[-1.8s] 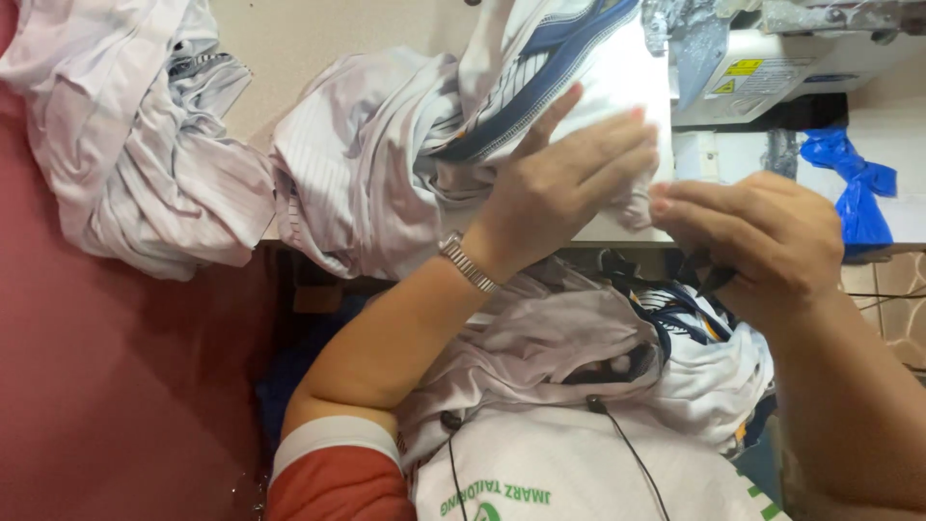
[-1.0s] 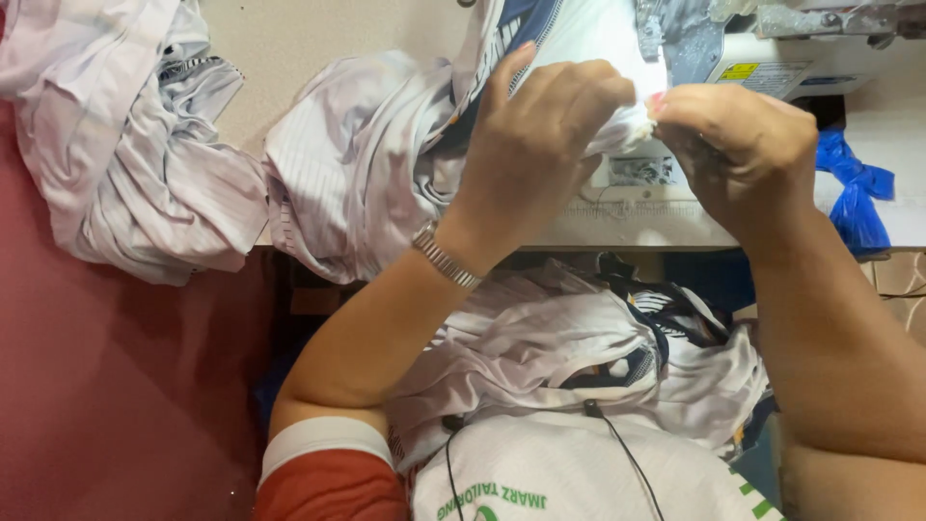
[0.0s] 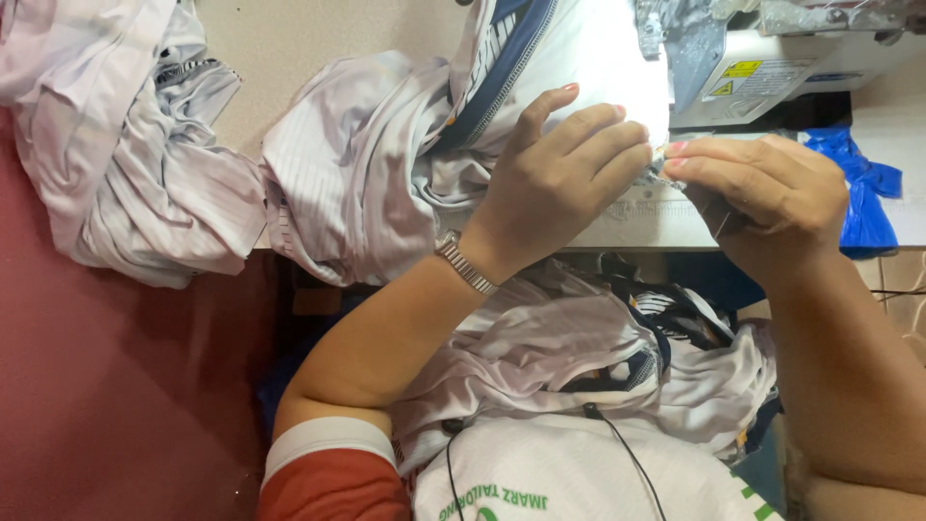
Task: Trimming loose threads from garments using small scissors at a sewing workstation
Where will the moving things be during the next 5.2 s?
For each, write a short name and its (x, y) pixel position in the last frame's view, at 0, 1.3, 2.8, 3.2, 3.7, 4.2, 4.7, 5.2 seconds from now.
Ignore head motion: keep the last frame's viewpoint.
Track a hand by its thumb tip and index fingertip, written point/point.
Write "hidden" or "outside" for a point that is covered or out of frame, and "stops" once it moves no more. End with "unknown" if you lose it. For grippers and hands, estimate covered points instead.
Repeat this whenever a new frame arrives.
white jersey with navy and yellow trim: (441, 137) (417, 141) (309, 258) (280, 299) (328, 298) (359, 274) (373, 277) (378, 288)
small black thread snips: (725, 223) (748, 130) (253, 176) (312, 155) (382, 124) (426, 194) (429, 222) (453, 216)
left hand: (645, 140)/(645, 156) (615, 33)/(597, 46) (280, 297)/(221, 248) (157, 315)/(139, 307) (267, 313)/(260, 290) (340, 291)/(308, 235) (366, 299)/(329, 233) (368, 319)/(355, 253)
right hand: (677, 168)/(667, 169) (704, 98)/(712, 91) (250, 183)/(164, 164) (306, 215)/(296, 190) (360, 154)/(365, 150) (384, 241)/(392, 234) (397, 264)/(399, 254) (418, 256)/(414, 256)

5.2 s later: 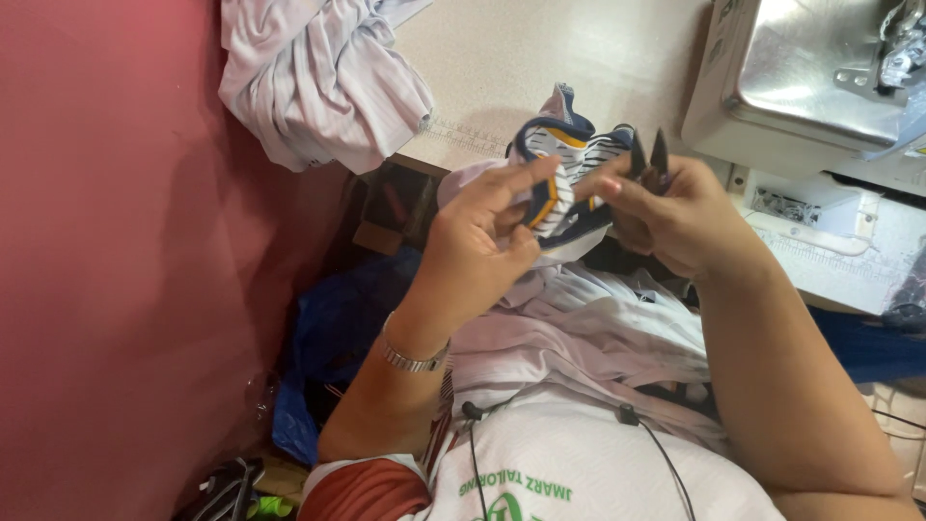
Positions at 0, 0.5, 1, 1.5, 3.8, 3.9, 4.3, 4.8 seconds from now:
white jersey with navy and yellow trim: (550, 210) (552, 211) (556, 211) (573, 293) (623, 175) (639, 182) (625, 228) (634, 221)
small black thread snips: (650, 166) (642, 173) (651, 148) (653, 238) hidden hidden (728, 205) (784, 184)
left hand: (532, 235)/(559, 165) (538, 233)/(567, 183) (565, 229)/(565, 175) (583, 273)/(595, 192) (680, 47)/(682, 13) (682, 67)/(678, 37) (665, 178)/(654, 124) (689, 173)/(697, 137)
right hand: (595, 194)/(588, 194) (589, 195)/(594, 191) (583, 182)/(609, 128) (600, 264)/(587, 255) unknown

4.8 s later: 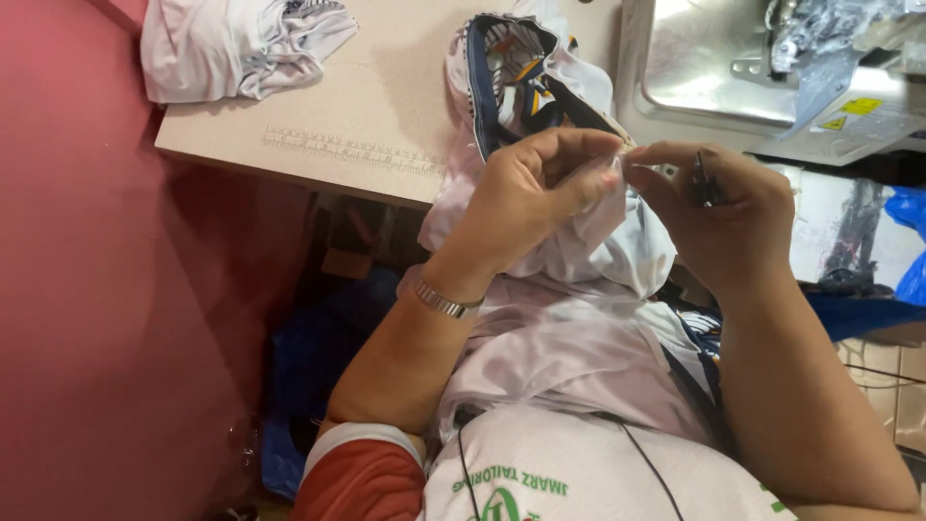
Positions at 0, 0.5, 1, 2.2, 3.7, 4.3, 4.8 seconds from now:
small black thread snips: (705, 181) (697, 191) (662, 223) (649, 223) stops
left hand: (612, 182)/(617, 145) (613, 179)/(605, 163) (608, 173)/(577, 148) (612, 179)/(589, 153) (611, 179)/(578, 148) (615, 182)/(586, 151) (615, 181)/(587, 149)
right hand: (633, 166)/(640, 161) (642, 188)/(653, 168) (679, 175)/(611, 215) (660, 178)/(614, 231) stops

